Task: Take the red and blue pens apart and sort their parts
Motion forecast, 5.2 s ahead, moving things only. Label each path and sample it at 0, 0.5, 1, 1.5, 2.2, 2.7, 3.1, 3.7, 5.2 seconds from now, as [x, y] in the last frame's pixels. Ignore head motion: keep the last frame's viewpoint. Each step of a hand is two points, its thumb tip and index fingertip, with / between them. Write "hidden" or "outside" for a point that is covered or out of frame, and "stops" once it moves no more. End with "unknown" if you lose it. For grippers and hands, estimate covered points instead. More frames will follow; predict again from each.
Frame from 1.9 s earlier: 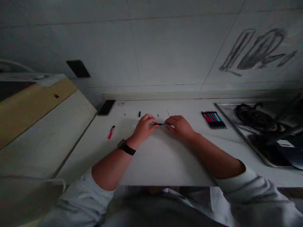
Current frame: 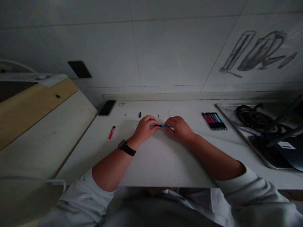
blue pen: [163, 126] [163, 126] [164, 123] [166, 121] [182, 114] [184, 112] [188, 110] [205, 119] hidden
right hand: [165, 127]/[165, 127] [165, 128]/[165, 127] [167, 122]/[168, 115] [170, 117]/[172, 112] [185, 106]/[189, 102] [187, 105]/[191, 102] [192, 103]/[196, 99] [198, 112]/[200, 108] [199, 114]/[201, 114]

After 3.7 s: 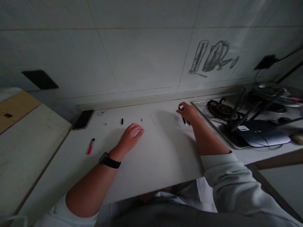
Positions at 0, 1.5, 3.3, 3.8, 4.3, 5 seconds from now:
left hand: [143, 130]/[144, 132] [142, 130]/[143, 131] [143, 132]/[144, 132] [143, 132]/[144, 132] [143, 132]/[144, 132] [129, 124]/[130, 121]

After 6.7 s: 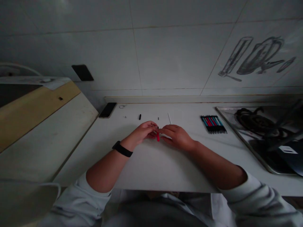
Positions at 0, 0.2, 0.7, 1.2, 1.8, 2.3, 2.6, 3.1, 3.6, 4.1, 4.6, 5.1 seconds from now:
red pen barrel: [158, 135] [164, 134] [165, 126] [165, 134] [167, 137] stops
black pen grip section: [140, 117] [140, 117] [140, 117] [140, 117] [140, 117] [140, 117] [140, 117] [140, 117] [149, 119] [165, 123] stops
small silver pen tip: [125, 117] [125, 117] [125, 117] [125, 117] [129, 116] [132, 115] [134, 115] hidden hidden hidden [158, 124] [158, 125]
left hand: [159, 128]/[157, 128] [161, 131]/[159, 133] [162, 135]/[161, 133] [149, 124]/[151, 121] [124, 116]/[124, 112] [126, 117]/[127, 118] [133, 115]/[133, 114] [134, 115]/[134, 114] [133, 113]/[133, 114] [150, 118]/[150, 116] [157, 126]/[157, 124] [158, 123]/[157, 127]
right hand: [162, 137]/[156, 132] [161, 136]/[158, 134] [164, 129]/[163, 129] [166, 136]/[164, 133] [165, 139]/[167, 137] [167, 130]/[166, 128] [168, 125]/[165, 123] [144, 117]/[140, 116] [152, 119]/[150, 118] [167, 125]/[165, 124] stops

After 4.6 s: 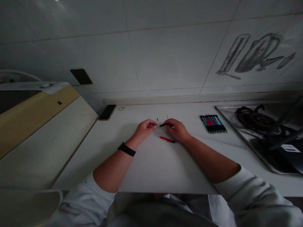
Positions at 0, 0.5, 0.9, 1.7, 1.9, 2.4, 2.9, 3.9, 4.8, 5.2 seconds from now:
black pen grip section: [162, 125] [163, 125] [162, 124] [162, 126] [162, 126] [162, 126] [161, 125] [162, 126] [151, 117] [151, 117]
left hand: [157, 127]/[156, 125] [156, 124]/[156, 128] [157, 124]/[157, 128] [157, 125]/[157, 130] [158, 126]/[157, 129] [157, 126]/[157, 126] [157, 126]/[157, 126] [157, 128]/[157, 126] [150, 119]/[151, 119] [150, 120]/[150, 119]
right hand: [166, 127]/[164, 125] [166, 126]/[165, 124] [165, 126]/[165, 124] [165, 127]/[164, 126] [164, 127]/[164, 126] [165, 127]/[164, 126] [164, 128]/[164, 125] [165, 128]/[164, 127] [163, 121]/[159, 120] [158, 119]/[157, 120]

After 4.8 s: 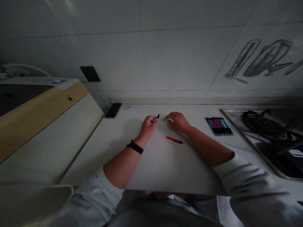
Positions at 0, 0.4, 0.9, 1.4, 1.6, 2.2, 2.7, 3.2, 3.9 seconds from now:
black pen grip section: [158, 117] [158, 117] [163, 121] [166, 125] [166, 126] [164, 121] [165, 121] [164, 124] [165, 126]
small dark pen spring: [163, 119] [166, 121] [171, 122] [170, 123] [170, 124] hidden hidden hidden hidden
thin white ink refill: [175, 117] [175, 117] [175, 117] [175, 117] [175, 117] [175, 117] [174, 120] [172, 123] [171, 124]
left hand: [157, 119]/[157, 119] [157, 119]/[157, 119] [161, 124]/[161, 123] [164, 127]/[165, 127] [165, 128]/[165, 127] [163, 123]/[163, 123] [163, 124]/[163, 124] [162, 126]/[162, 125] [164, 128]/[164, 127]
right hand: [169, 121]/[165, 120] [164, 119]/[163, 120] [172, 122]/[171, 122] [171, 123]/[172, 123] [171, 124]/[171, 123] [181, 122]/[175, 120] [178, 125]/[177, 125] [174, 123]/[171, 124] [172, 125]/[169, 125]

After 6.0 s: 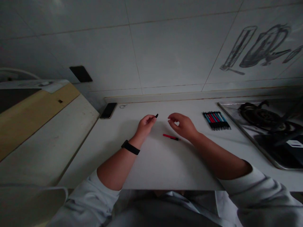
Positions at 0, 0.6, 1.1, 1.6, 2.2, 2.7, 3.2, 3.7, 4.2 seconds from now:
red pen barrel: [171, 137] [172, 118] [175, 116] [177, 116] [171, 122] stops
black pen grip section: [156, 116] [155, 115] [157, 119] [157, 118] [158, 122] [162, 124] stops
left hand: [156, 118]/[156, 119] [155, 118]/[154, 117] [156, 121]/[156, 119] [155, 121]/[155, 119] [159, 124]/[160, 123] [159, 123]/[159, 126] [159, 125]/[160, 125] stops
right hand: [169, 122]/[167, 119] [170, 120]/[169, 119] [173, 117]/[172, 116] [175, 117]/[173, 116] [169, 123]/[167, 122] stops

